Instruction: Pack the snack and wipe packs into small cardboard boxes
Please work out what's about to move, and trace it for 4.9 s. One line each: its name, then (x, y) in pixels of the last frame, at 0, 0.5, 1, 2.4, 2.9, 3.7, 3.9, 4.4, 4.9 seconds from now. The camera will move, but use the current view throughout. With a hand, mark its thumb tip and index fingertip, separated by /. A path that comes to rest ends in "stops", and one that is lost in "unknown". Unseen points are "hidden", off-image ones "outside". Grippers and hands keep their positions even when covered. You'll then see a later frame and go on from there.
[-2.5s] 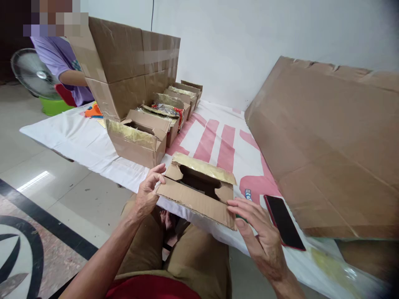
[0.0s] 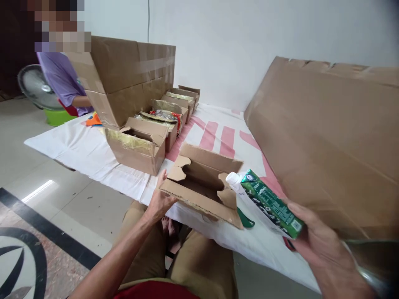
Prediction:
open small cardboard box with taped flap: (203, 184) (201, 156) (205, 153) stops
green and white wipe pack: (267, 204) (279, 215) (239, 200) (131, 176) (128, 169) (134, 165) (137, 162) (144, 157) (147, 152)
left hand: (183, 194)/(171, 173) (188, 161)/(179, 152) (226, 218)/(215, 198) (113, 165)/(117, 167) (121, 160)/(121, 164) (130, 170)/(129, 161) (133, 167)/(131, 159) (139, 160)/(138, 153) (142, 155)/(140, 148)
right hand: (284, 194)/(266, 200) (294, 216)/(273, 214) (228, 207)/(225, 195) (152, 180)/(160, 174) (137, 175)/(143, 174) (141, 183)/(136, 175) (142, 179)/(139, 172) (150, 170)/(145, 164) (151, 167)/(148, 159)

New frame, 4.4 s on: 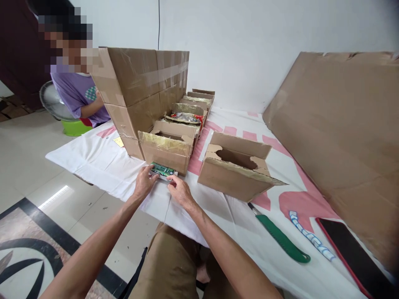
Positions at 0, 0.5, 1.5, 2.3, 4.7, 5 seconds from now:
open small cardboard box with taped flap: (236, 168) (236, 168) (246, 175) (276, 236) (146, 174) (145, 174)
left hand: (157, 174)/(155, 166) (160, 169)/(157, 161) (227, 185)/(215, 169) (223, 255)/(199, 206) (167, 205)/(147, 190) (166, 204)/(147, 190)
right hand: (170, 186)/(164, 179) (171, 182)/(167, 173) (269, 197)/(276, 179) (302, 289)/(324, 245) (227, 291)/(217, 277) (230, 263)/(232, 252)

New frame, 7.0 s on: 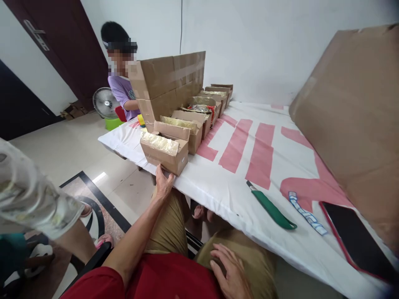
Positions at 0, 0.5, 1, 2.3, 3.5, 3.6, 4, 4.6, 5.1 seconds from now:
open small cardboard box with taped flap: (165, 149) (171, 148) (180, 152) (195, 158) (172, 160) stops
small blue-edged white label: hidden hidden (150, 145) (158, 159) (184, 177) (206, 189) (280, 229) (324, 244) (341, 242)
left hand: (171, 173)/(163, 162) (147, 162)/(141, 155) (150, 161)/(147, 155) (156, 161)/(158, 158) (180, 177)/(180, 179) (204, 189)/(204, 193) (272, 228)/(270, 234) (313, 244)/(311, 249) (297, 238)/(300, 239)
right hand: (214, 259)/(209, 255) (187, 183)/(193, 176) (187, 173)/(196, 173) (200, 177)/(210, 177) (194, 197)/(202, 185) (207, 200)/(212, 193) (282, 242)/(280, 230) (314, 246)/(310, 249) (345, 249)/(342, 257)

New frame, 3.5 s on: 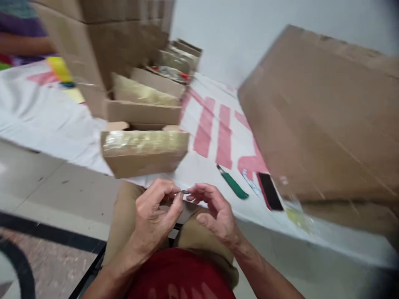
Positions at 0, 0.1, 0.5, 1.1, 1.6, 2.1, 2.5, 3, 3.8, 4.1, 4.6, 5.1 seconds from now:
small blue-edged white label: (185, 193) (215, 204) (267, 219) (279, 213) (280, 205) (268, 199) (266, 198) hidden hidden hidden hidden hidden
strip of blue-edged white labels: (251, 182) (251, 182) (251, 182) (251, 182) (251, 182) (251, 182) (251, 182) (255, 187) (254, 185) (256, 186) (256, 189) (258, 189)
left hand: (178, 193)/(181, 200) (209, 201)/(210, 208) (256, 216)/(253, 219) (270, 213)/(267, 215) (258, 209)/(259, 208) (253, 213)/(261, 215) (253, 213)/(260, 215) (253, 214)/(262, 216) (255, 214)/(265, 216) (256, 185)/(263, 183) (249, 178)/(252, 175) (251, 180)/(250, 180)
right hand: (198, 214)/(198, 189) (214, 215)/(211, 199) (269, 230)/(259, 214) (271, 215)/(266, 215) (278, 207)/(275, 212) (267, 200)/(266, 204) (265, 199)/(266, 199) (261, 194)/(256, 188) (259, 193)/(254, 190) (262, 195)/(258, 195) (263, 197)/(258, 199) (272, 196)/(265, 196)

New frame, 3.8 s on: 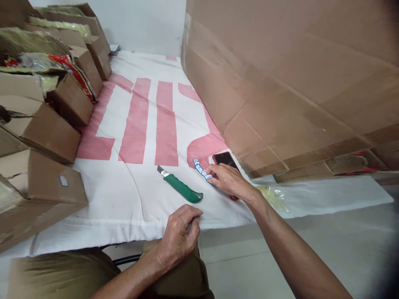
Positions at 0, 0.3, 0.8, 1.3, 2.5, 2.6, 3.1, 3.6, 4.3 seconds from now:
strip of blue-edged white labels: (203, 171) (203, 172) (205, 175) (205, 175) (213, 176) (213, 176) (202, 187) (185, 197) (147, 237)
left hand: (195, 220)/(205, 220) (192, 178)/(200, 171) (195, 165)/(200, 158) (196, 168)/(198, 166) (202, 174)/(204, 174) (202, 174)/(203, 175) (205, 185)/(197, 183) (192, 202)/(179, 199) (150, 246)/(139, 232)
right hand: (210, 178)/(206, 175) (213, 180)/(209, 181) (215, 182)/(211, 186) (222, 179)/(217, 180) (220, 178)/(216, 176) (221, 179)/(217, 177) (205, 189)/(201, 183) (180, 198)/(184, 193) (124, 260)/(148, 218)

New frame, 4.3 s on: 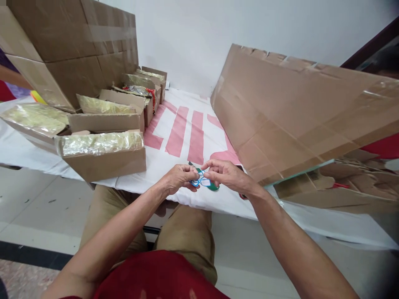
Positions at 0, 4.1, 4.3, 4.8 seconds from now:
open small cardboard box with taped flap: (105, 149) (105, 149) (116, 137) (110, 138)
strip of blue-edged white labels: (201, 179) (43, 95) hidden hidden
left hand: (207, 176)/(195, 177) outside outside (89, 160)/(92, 152)
right hand: (201, 173)/(201, 172) (163, 161)/(165, 157) (161, 161)/(163, 160) (143, 156)/(146, 143)

